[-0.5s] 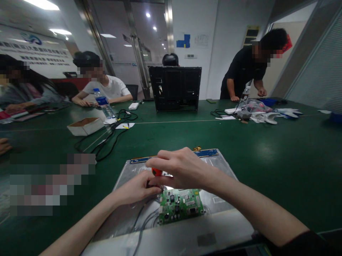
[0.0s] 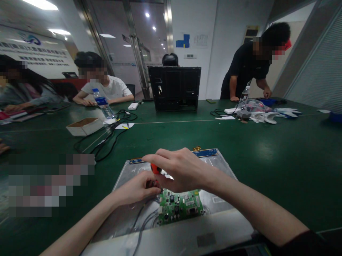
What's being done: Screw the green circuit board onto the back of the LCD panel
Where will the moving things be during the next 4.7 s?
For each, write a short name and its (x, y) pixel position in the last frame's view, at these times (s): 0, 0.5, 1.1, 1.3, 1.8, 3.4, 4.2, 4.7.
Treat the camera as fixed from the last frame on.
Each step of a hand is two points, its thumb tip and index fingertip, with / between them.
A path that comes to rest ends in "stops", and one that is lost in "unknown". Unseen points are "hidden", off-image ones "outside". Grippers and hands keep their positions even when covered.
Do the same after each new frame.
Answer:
right hand: (157, 175)/(144, 161) (156, 177)/(143, 163) (154, 180)/(153, 171) (160, 178)/(145, 166) (156, 179)/(153, 172) (159, 176)/(150, 168) stops

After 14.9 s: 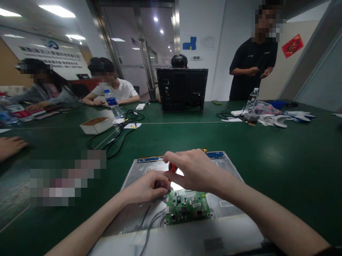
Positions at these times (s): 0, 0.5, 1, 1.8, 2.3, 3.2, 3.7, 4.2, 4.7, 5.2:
right hand: (168, 172)/(168, 166) (166, 174)/(168, 167) (165, 175)/(165, 164) (167, 177)/(163, 164) (164, 180)/(164, 167) (164, 175)/(164, 165) (167, 172)/(165, 165) (167, 172)/(165, 164) (164, 174)/(165, 165) (165, 173)/(165, 165)

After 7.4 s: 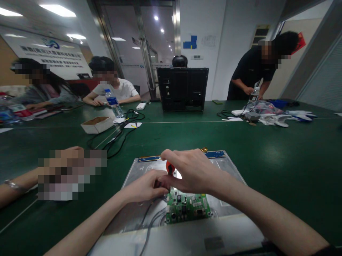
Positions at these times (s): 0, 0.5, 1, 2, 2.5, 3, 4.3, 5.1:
right hand: (164, 175)/(165, 165) (164, 173)/(165, 164) (164, 173)/(164, 165) (169, 173)/(165, 164) (166, 175)/(165, 165) (163, 175)/(167, 165) (171, 173)/(164, 164) (166, 172)/(162, 164)

